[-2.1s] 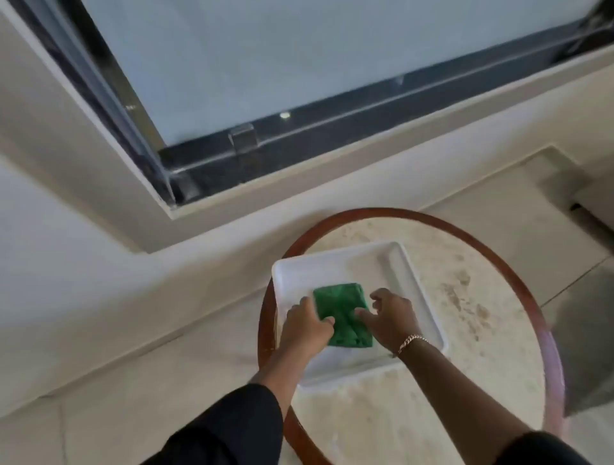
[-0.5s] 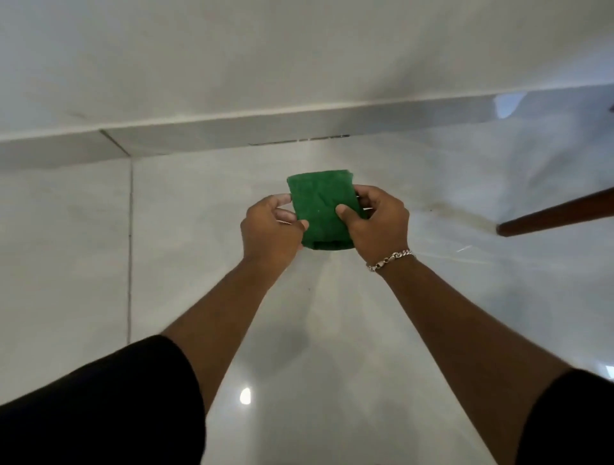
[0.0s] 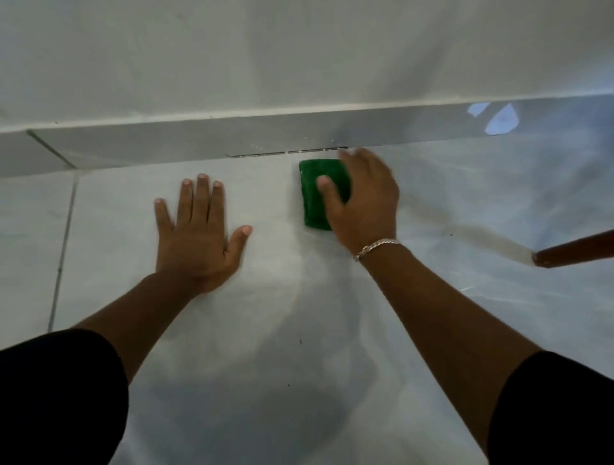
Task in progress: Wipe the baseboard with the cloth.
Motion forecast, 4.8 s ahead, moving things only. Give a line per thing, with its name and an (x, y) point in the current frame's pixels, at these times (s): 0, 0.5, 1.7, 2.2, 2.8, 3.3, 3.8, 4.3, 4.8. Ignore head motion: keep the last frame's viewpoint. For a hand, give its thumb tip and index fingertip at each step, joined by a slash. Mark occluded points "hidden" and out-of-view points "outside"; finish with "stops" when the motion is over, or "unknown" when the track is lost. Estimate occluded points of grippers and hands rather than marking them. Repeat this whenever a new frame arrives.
green cloth: (328, 194) (375, 167) (376, 169) (364, 170) (329, 173) (301, 175) (293, 175) (314, 175) (307, 180)
left hand: (244, 224)/(214, 182) (246, 216)/(214, 174) (238, 216)/(202, 170) (226, 225)/(195, 177) (226, 222)/(194, 173) (214, 225)/(186, 179) (214, 226)/(185, 179) (202, 232)/(175, 184) (203, 231)/(173, 181)
right hand: (327, 179)/(344, 155) (364, 161)/(378, 151) (347, 171)/(359, 153) (335, 175)/(345, 158) (304, 182)/(311, 161) (277, 185)/(285, 164) (266, 177)/(276, 164) (286, 178)/(297, 159) (279, 183)/(289, 162)

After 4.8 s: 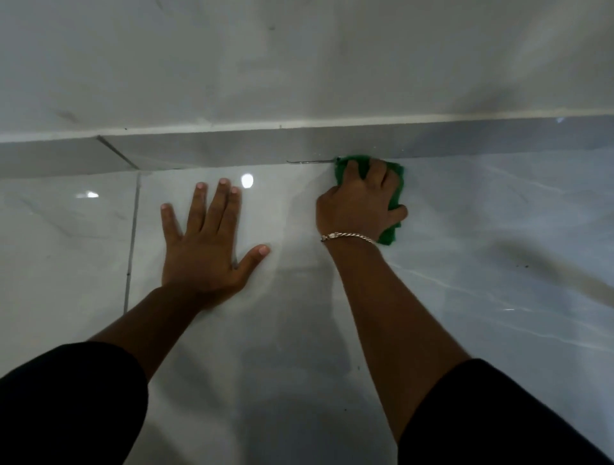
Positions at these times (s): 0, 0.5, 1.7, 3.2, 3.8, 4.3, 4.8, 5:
green cloth: (371, 194) (375, 193) (364, 179) (411, 174) (349, 183) (354, 188) (363, 188) (370, 184)
left hand: (265, 245)/(234, 188) (264, 242)/(232, 186) (253, 243)/(220, 190) (252, 246)/(223, 193) (253, 246)/(228, 193) (281, 231)/(250, 180) stops
right hand: (342, 196)/(352, 172) (346, 198)/(358, 171) (349, 190)/(351, 168) (403, 189)/(393, 168) (336, 200)/(327, 177) (332, 200)/(339, 176) (336, 199)/(343, 175) (357, 199)/(348, 173)

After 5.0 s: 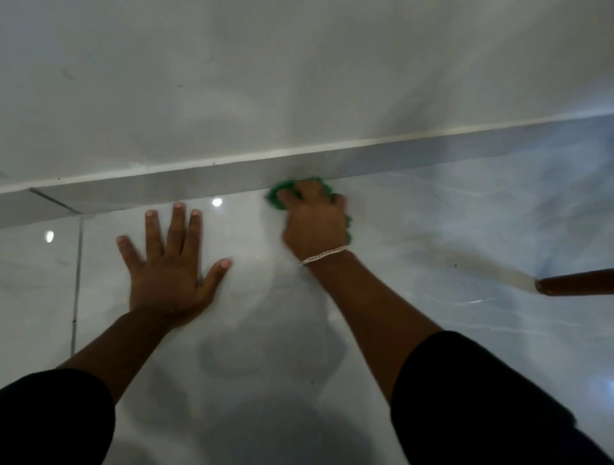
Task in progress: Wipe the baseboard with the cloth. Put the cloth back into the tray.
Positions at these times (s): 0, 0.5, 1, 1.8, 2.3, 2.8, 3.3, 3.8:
green cloth: (309, 205) (293, 206) (295, 206) (314, 207) (333, 204) (189, 238) hidden hidden
left hand: (226, 258)/(194, 214) (227, 260)/(195, 214) (224, 263)/(190, 217) (217, 271)/(181, 223) (215, 269)/(179, 220) (102, 253)/(120, 238) unknown
right hand: (297, 220)/(288, 197) (283, 223)/(275, 202) (284, 220)/(271, 199) (290, 212)/(289, 191) (344, 191)/(360, 180) (194, 217)/(203, 199) unknown

